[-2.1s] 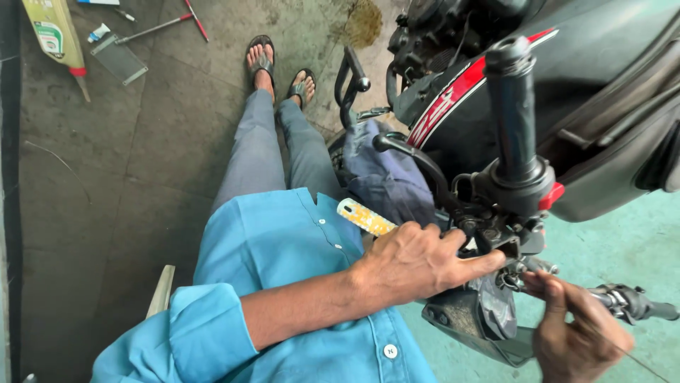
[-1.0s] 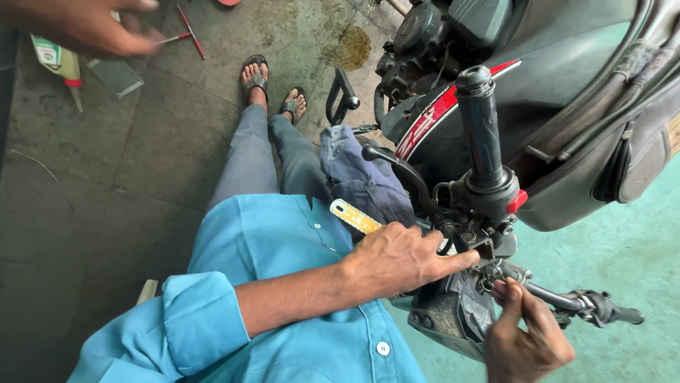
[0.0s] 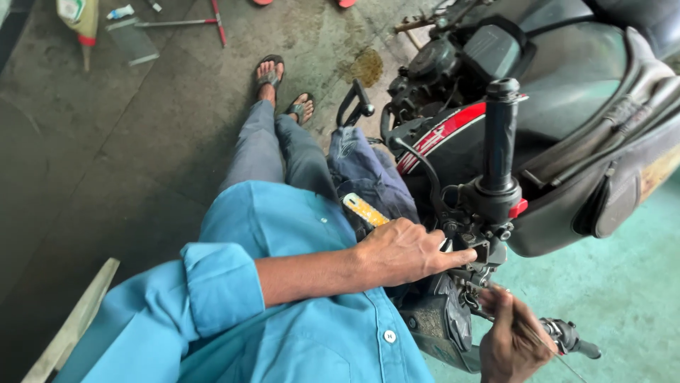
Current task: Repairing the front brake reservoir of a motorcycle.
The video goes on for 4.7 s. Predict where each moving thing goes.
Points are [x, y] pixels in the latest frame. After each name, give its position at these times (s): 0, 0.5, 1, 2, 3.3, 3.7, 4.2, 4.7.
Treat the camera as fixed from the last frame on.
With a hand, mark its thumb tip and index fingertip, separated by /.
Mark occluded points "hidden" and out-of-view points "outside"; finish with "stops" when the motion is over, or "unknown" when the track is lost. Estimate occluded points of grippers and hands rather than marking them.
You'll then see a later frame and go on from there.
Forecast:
orange and white hacksaw blade: [367, 211] [368, 202] [377, 197] [375, 193] [398, 192] [399, 194] [397, 186] [395, 187]
long thin metal wire: [555, 354] [546, 337] [555, 349] [569, 368] [547, 366] [569, 366] [600, 365] [547, 364]
left hand: [431, 250]/[477, 250] [432, 247]/[474, 246] [438, 246]/[474, 237] [423, 248]/[484, 245] [449, 250]/[499, 257] [447, 251]/[494, 256] [447, 244]/[490, 252] [442, 246]/[482, 255]
right hand: [505, 288]/[499, 283] [503, 294]/[505, 287] [463, 263]/[468, 261] [585, 338]/[615, 331] [514, 277]/[502, 276] [518, 262]/[508, 280] [501, 266]/[495, 283] [494, 272]/[489, 284]

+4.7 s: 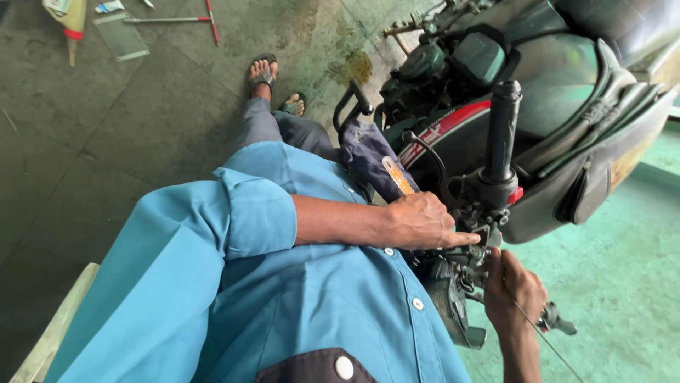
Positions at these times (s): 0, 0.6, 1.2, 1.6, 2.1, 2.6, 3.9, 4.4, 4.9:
orange and white hacksaw blade: [398, 178] [529, 104] [543, 151] [507, 200] [502, 205] [543, 214] [537, 198] [543, 199] [526, 186]
long thin metal wire: [542, 336] hidden hidden outside [501, 356] [505, 352] hidden [532, 346] [533, 377]
left hand: [444, 232]/[481, 239] [571, 238]/[626, 186] [503, 227]/[502, 211] [484, 253]/[480, 230] [478, 253]/[473, 227] [501, 263]/[510, 246] [503, 253]/[513, 239] [506, 262]/[523, 244] [483, 256]/[529, 232]
right hand: [493, 254]/[488, 266] [479, 358]/[461, 357] outside outside/[500, 349] [505, 295]/[505, 294] [498, 289]/[498, 291] [512, 290]/[514, 296] [515, 295]/[515, 300] [525, 303]/[524, 305]

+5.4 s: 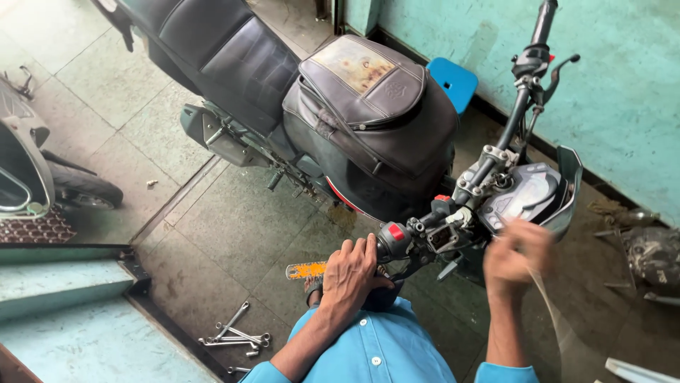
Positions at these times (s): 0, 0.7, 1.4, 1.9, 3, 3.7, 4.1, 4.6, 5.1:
orange and white hacksaw blade: [308, 270] [309, 266] [305, 264] [303, 264] [304, 255] [306, 255] [315, 254] [322, 248] [313, 249]
long thin metal wire: [547, 303] [553, 227] [566, 284] [538, 292] [508, 249] [538, 242] [521, 203] [494, 168] [513, 171]
left hand: [389, 288]/[368, 234] [389, 286]/[371, 233] [386, 286]/[370, 233] [384, 284]/[370, 233] [384, 276]/[368, 236] [383, 273]/[369, 226] [396, 260]/[373, 212] [403, 256]/[375, 213] [394, 251]/[373, 211]
right hand: [506, 218]/[505, 225] [457, 225]/[464, 228] [472, 229]/[471, 240] [527, 236]/[503, 235] [481, 212]/[464, 237] [522, 213]/[498, 233] [564, 245]/[528, 257] [514, 237]/[492, 245] [473, 206]/[462, 221]

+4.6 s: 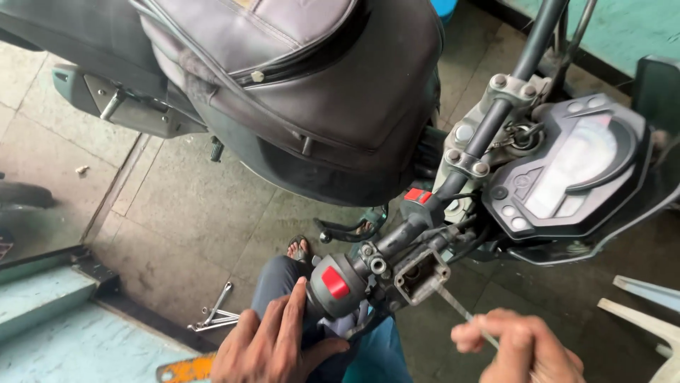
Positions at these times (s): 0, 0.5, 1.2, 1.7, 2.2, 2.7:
orange and white hacksaw blade: [188, 370] [186, 356] outside hidden hidden hidden
long thin metal wire: [478, 328] outside [370, 203] [343, 139] hidden hidden
dark blue cloth rag: [331, 356] [331, 356] [331, 356] [331, 356] [331, 356] outside
left hand: [342, 342]/[296, 276] [328, 337]/[290, 276] outside outside outside outside
right hand: [525, 327]/[487, 322] [456, 270]/[437, 287] [395, 214]/[405, 246] [386, 142]/[419, 146] outside outside

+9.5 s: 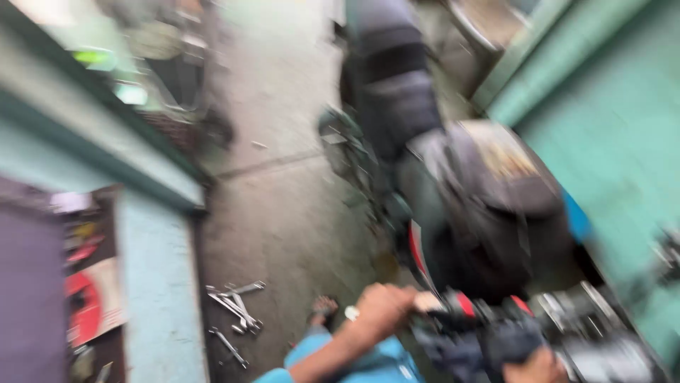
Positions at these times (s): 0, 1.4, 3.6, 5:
orange and white hacksaw blade: [352, 313] [411, 284] hidden [314, 320]
dark blue cloth rag: [489, 349] [514, 337] hidden [435, 318]
left hand: [406, 309]/[405, 303] [403, 293]/[411, 273] [365, 296]/[371, 286] [324, 315]/[334, 309]
right hand: [510, 356]/[534, 352] [511, 335]/[519, 327] unknown

